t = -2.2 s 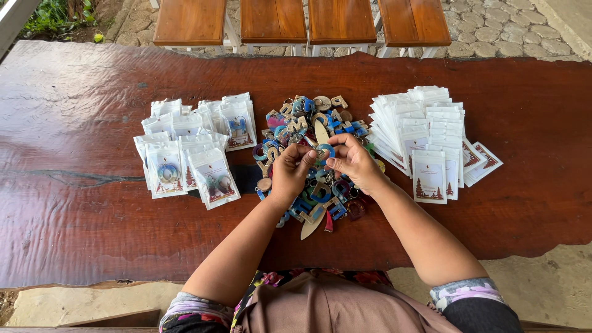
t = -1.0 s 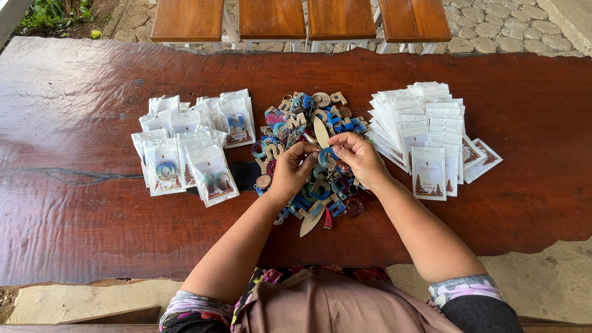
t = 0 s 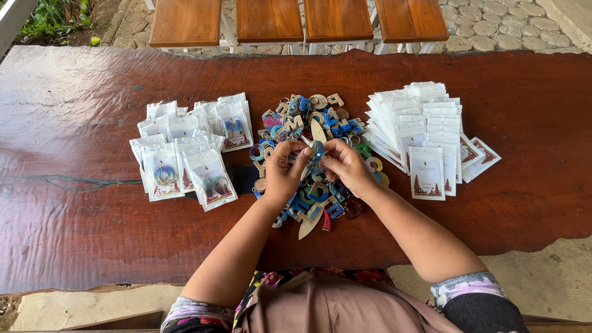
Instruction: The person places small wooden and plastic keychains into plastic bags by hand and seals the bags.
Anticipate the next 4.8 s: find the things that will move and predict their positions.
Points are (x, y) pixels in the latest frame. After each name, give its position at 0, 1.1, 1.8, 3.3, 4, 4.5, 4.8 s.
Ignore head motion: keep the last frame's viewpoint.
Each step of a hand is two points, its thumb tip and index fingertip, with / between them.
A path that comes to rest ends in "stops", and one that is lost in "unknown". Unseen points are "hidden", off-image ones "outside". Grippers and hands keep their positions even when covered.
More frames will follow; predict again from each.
blue resin and wood round letter keychain: (316, 153) (320, 150) (325, 145) (319, 153) (320, 151) (315, 154) (320, 167)
left hand: (310, 148)/(307, 147) (310, 153)/(319, 155) (314, 154)/(320, 148) (311, 155)/(316, 146) (312, 154)/(311, 139) (306, 151)/(308, 140) (313, 162)/(318, 160)
right hand: (322, 157)/(321, 151) (327, 154)/(325, 155) (332, 147)/(334, 145) (329, 152)/(324, 145) (334, 150)/(323, 140) (328, 158)/(325, 152) (329, 153)/(325, 151)

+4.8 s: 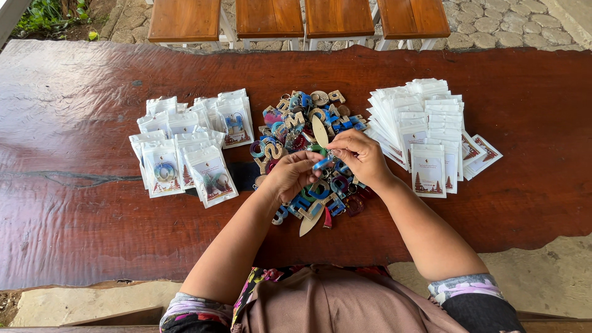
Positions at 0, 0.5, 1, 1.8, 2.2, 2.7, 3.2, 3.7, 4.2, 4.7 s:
blue resin and wood round letter keychain: (322, 164) (322, 167) (318, 168) (328, 150) (340, 147) (431, 153) (435, 149) (377, 130) (359, 144) (343, 157)
white plastic bag with tree print: (428, 170) (428, 170) (428, 170) (428, 170) (428, 170) (428, 170) (431, 175) (344, 139) (326, 158) (321, 177)
left hand: (314, 159)/(319, 156) (320, 171)/(325, 159) (317, 169)/(320, 157) (320, 158)/(323, 156) (321, 158)/(321, 154) (346, 199)/(348, 165) (338, 180)/(342, 165) (313, 152)/(324, 145) (303, 143)/(322, 148) (315, 150)/(326, 152)
right hand: (331, 150)/(327, 148) (326, 154)/(321, 152) (326, 160)/(318, 154) (331, 150)/(327, 136) (344, 146)/(335, 131) (421, 152)/(419, 152) (424, 163)/(427, 149) (361, 133)/(359, 129) (339, 142)/(342, 148) (325, 150)/(324, 155)

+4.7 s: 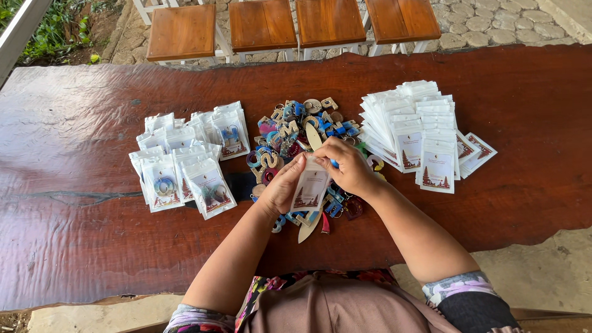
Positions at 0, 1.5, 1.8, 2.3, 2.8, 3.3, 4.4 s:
blue resin and wood round letter keychain: (334, 163) (340, 145) (339, 145) (324, 155) (320, 164) stops
right hand: (316, 157)/(315, 162) (339, 141)/(330, 132) (337, 140)/(332, 130) (322, 155)/(319, 143) (324, 157)/(319, 153) (317, 152)/(318, 149) (322, 156)/(322, 152)

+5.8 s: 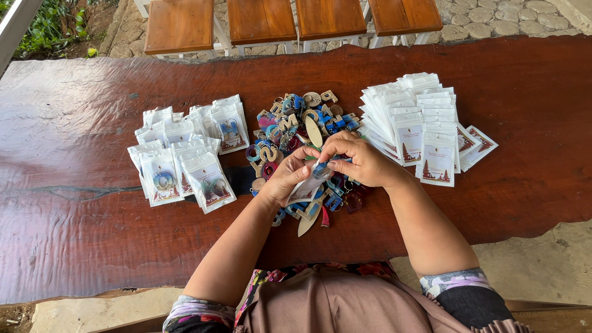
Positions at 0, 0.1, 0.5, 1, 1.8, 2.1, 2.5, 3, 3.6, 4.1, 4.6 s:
blue resin and wood round letter keychain: (320, 169) (318, 167) (317, 163) (315, 163) (307, 186) (305, 185) (307, 187) (309, 189) (312, 179) (308, 171) (258, 148)
white plastic bag with tree print: (309, 182) (308, 182) (307, 181) (306, 182) (308, 181) (307, 177) (311, 179) (311, 179) (312, 170) (306, 159) (258, 137)
left hand: (312, 168)/(321, 156) (310, 167)/(320, 156) (309, 163)/(318, 153) (307, 159)/(319, 153) (305, 158)/(318, 153) (299, 153)/(314, 149) (309, 156)/(321, 152) (310, 155)/(321, 154) (304, 153)/(311, 153) (296, 147)/(285, 139) (324, 176)/(319, 150)
right hand: (328, 164)/(323, 162) (326, 162)/(321, 160) (322, 155)/(316, 152) (318, 153)/(319, 150) (324, 162)/(322, 165) (319, 163)/(321, 161) (319, 184)/(314, 175) (316, 184)/(324, 181) (316, 155)/(321, 157) (304, 166)/(307, 160) (266, 132)/(272, 134)

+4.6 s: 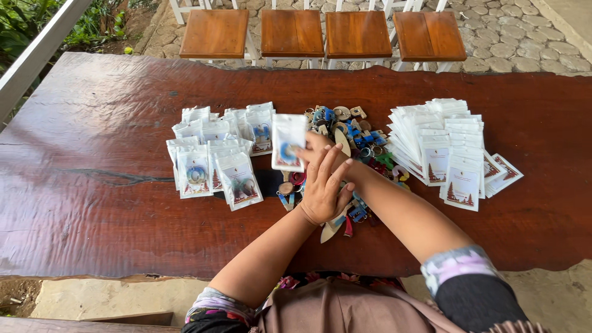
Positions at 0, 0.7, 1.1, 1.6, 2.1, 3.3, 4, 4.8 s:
blue resin and wood round letter keychain: (290, 153) (262, 145) stops
white plastic bag with tree print: (290, 142) (263, 136) stops
blue resin and wood letter keychain: hidden hidden hidden (362, 130) (350, 155) (349, 160) (346, 170) (349, 161)
left hand: (355, 185)/(353, 159) (331, 171)/(324, 142) (339, 164)/(340, 149) (336, 160)/(340, 153) (340, 159)/(340, 148) (345, 161)/(345, 154) (349, 166)/(352, 161) (344, 167)/(344, 142)
right hand: (297, 139)/(302, 142) (293, 134)/(297, 138) (360, 133)/(360, 128) (367, 134)/(368, 129) (352, 158)/(354, 152) (349, 163)/(357, 157) (347, 172)/(349, 168) (353, 164)/(354, 156)

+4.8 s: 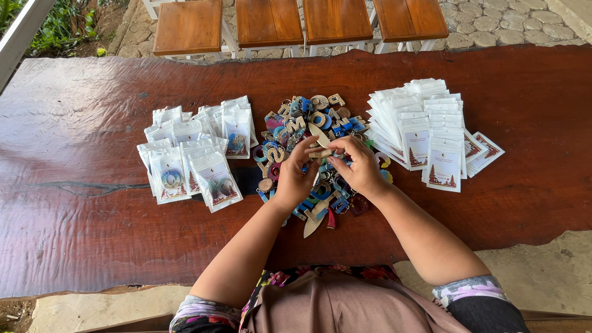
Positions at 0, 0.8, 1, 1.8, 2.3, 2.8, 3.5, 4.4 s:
blue resin and wood letter keychain: (324, 154) (323, 159) (321, 153) (317, 162) (319, 156) (350, 132) hidden (345, 172)
white plastic bag with tree print: (417, 145) (417, 145) (417, 145) (417, 145) (417, 145) (417, 145) (411, 129) (324, 145)
left hand: (320, 160)/(317, 134) (326, 160)/(322, 155) (327, 158)/(321, 151) (315, 150)/(322, 154) (318, 152)/(327, 151) (316, 153)/(323, 153) (317, 156)/(323, 157) (327, 162)/(322, 137)
right hand: (328, 156)/(329, 147) (329, 160)/(325, 155) (333, 156)/(327, 147) (327, 167)/(314, 144) (320, 170)/(320, 143) (347, 143)/(349, 123) (401, 145)/(419, 138) (338, 155)/(336, 161)

